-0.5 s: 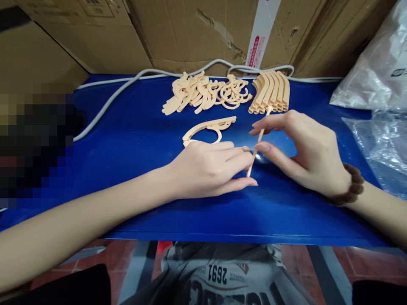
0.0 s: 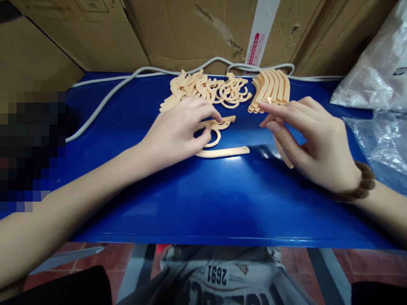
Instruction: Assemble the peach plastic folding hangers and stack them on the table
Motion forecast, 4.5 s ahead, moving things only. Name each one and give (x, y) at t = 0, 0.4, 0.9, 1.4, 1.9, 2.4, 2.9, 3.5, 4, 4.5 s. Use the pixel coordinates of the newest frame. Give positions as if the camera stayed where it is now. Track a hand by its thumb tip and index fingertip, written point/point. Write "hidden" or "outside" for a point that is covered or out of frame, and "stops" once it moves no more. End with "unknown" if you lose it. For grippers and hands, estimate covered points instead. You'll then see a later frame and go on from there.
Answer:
small notched peach hanger extension: (279, 141) (264, 125) (266, 133) (264, 132) (260, 133) (258, 132) (254, 134) (256, 131) (261, 138) (262, 140)
left hand: (208, 129)/(219, 125) (202, 130)/(216, 126) (201, 130)/(215, 127) (200, 129)/(212, 126) (232, 153)/(231, 143) (230, 155)/(229, 145) (235, 149)/(229, 147) (235, 143)/(232, 145) stops
right hand: (269, 126)/(251, 109) (260, 136)/(241, 128) (259, 138)/(243, 123) (257, 140)/(243, 115) (256, 142)/(243, 117) (255, 141)/(241, 118) (262, 139)/(241, 134) (255, 133)/(246, 141) (246, 144)/(252, 156) (242, 146)/(255, 159)

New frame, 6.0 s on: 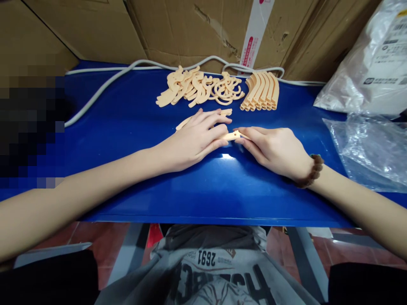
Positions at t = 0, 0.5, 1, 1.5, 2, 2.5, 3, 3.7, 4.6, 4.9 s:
peach folding hanger with hook and two arms: (209, 132) (207, 132) (208, 133) (208, 134) (208, 136) (209, 137) (209, 138) (210, 142) (209, 142) (204, 139)
small notched peach hanger extension: (245, 137) (244, 138) (244, 140) (245, 143) (246, 146) (249, 147) (250, 150) (254, 164) (245, 138) (244, 147)
left hand: (227, 141)/(228, 140) (227, 140)/(226, 141) (226, 141)/(227, 142) (227, 143)/(226, 144) (227, 144)/(226, 146) (227, 145)/(226, 148) (227, 148)/(225, 152) (218, 146)/(228, 122) (220, 137)/(224, 120) (216, 131)/(215, 115)
right hand: (237, 139)/(235, 136) (236, 139)/(236, 135) (238, 140)/(238, 131) (237, 143)/(236, 131) (237, 144)/(236, 133) (237, 147)/(234, 140) (236, 149)/(234, 148) (240, 167)/(232, 165) (226, 187)/(215, 155) (229, 163)/(233, 125)

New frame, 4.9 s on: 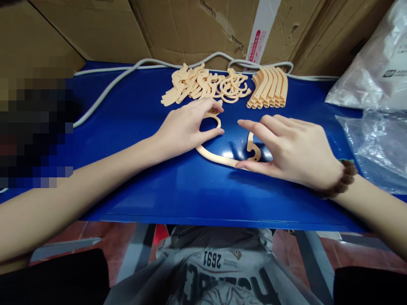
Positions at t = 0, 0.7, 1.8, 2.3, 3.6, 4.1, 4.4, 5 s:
peach folding hanger with hook and two arms: (211, 139) (210, 142) (220, 140) (224, 142) (198, 130) (192, 116) stops
small notched peach hanger extension: (252, 147) (231, 152) (241, 136) (238, 135) (182, 133) (178, 119) stops
left hand: (222, 131)/(222, 114) (219, 125)/(220, 122) (219, 123)/(233, 125) (217, 127)/(234, 125) (201, 132)/(198, 112) (188, 120)/(180, 109) (185, 123)/(182, 107) (185, 92)/(174, 91)
right hand: (237, 164)/(240, 124) (231, 177)/(222, 149) (250, 143)/(226, 128) (249, 137)/(238, 118) (235, 166)/(231, 117) stops

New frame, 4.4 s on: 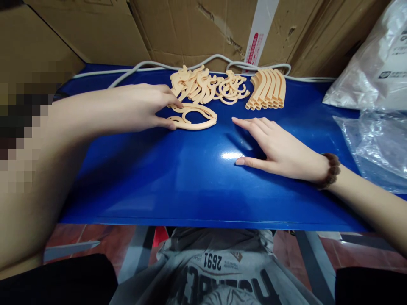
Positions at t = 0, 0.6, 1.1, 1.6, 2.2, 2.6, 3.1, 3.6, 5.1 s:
curved peach hanger arm: hidden hidden hidden hidden hidden (283, 86) (266, 100) (241, 141) (249, 150)
curved peach hanger arm: hidden hidden hidden hidden hidden (286, 85) (269, 97) (241, 135) (250, 144)
left hand: (185, 124)/(181, 108) (184, 93)/(174, 93) (168, 88)/(165, 83) (231, 155)/(240, 145) (231, 153)/(240, 145) (232, 153)/(240, 145) (228, 127)/(238, 112) (224, 140)/(221, 137) (229, 147)/(219, 142)
right hand: (235, 166)/(229, 118) (235, 165)/(230, 119) (236, 165)/(229, 120) (285, 86)/(285, 80) (272, 78)/(286, 73) (277, 79)/(288, 73) (268, 113)/(259, 97) (247, 147)/(243, 138) (227, 77)/(229, 80)

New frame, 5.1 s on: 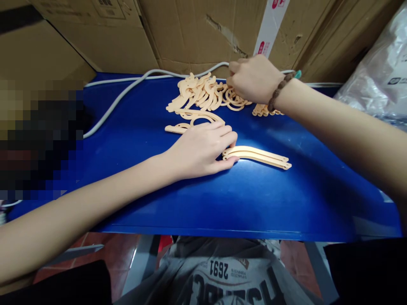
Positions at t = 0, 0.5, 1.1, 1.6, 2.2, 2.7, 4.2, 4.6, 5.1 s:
curved peach hanger arm: (257, 158) (257, 158) (258, 160) (261, 161) (215, 140) (207, 142) (215, 146) (215, 149) (214, 150)
peach plastic hanger hook: hidden (244, 84) (253, 111) (254, 111) (253, 113) (254, 114) (260, 111) stops
left hand: (236, 155)/(226, 150) (241, 157)/(233, 153) (239, 160)/(235, 153) (246, 144)/(242, 144) (234, 111)/(235, 131) (231, 137)/(221, 146) (233, 145)/(228, 142) (236, 146)/(230, 144) (236, 148)/(231, 146)
right hand: (233, 85)/(235, 88) (246, 87)/(248, 92) (246, 126)/(251, 129) (247, 125)/(252, 129) (246, 127)/(247, 117) (247, 128)/(250, 113) (253, 128)/(255, 105) (253, 130)/(254, 108) (253, 131)/(255, 110)

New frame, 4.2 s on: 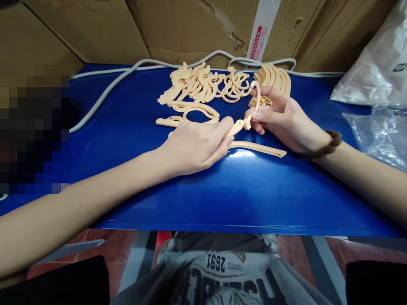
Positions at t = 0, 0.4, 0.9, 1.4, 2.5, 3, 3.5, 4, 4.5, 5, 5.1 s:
curved peach hanger arm: (210, 139) (210, 142) (209, 143) (207, 144) (207, 144) (202, 145) (201, 153) (197, 150) (196, 150) (197, 152) (197, 153)
peach plastic hanger hook: (256, 100) (256, 101) (255, 102) (254, 105) (251, 107) (252, 104) (236, 99) (230, 91) (232, 94) (236, 98) (237, 100)
left hand: (228, 137)/(223, 134) (231, 138)/(226, 137) (231, 140)/(227, 139) (229, 140)/(226, 139) (231, 142)/(219, 142) (227, 140)/(222, 137) (238, 130)/(230, 131) (230, 122)/(232, 120) (228, 128)/(233, 126) (233, 128)/(238, 127) (234, 129)/(239, 128)
right hand: (248, 118)/(251, 94) (248, 119)/(250, 97) (248, 121)/(251, 99) (247, 123)/(251, 99) (245, 125)/(243, 101) (244, 122)/(241, 94) (242, 151)/(244, 142) (251, 137)/(251, 142) (247, 140)/(248, 141) (247, 142)/(250, 145) (246, 142)/(250, 145)

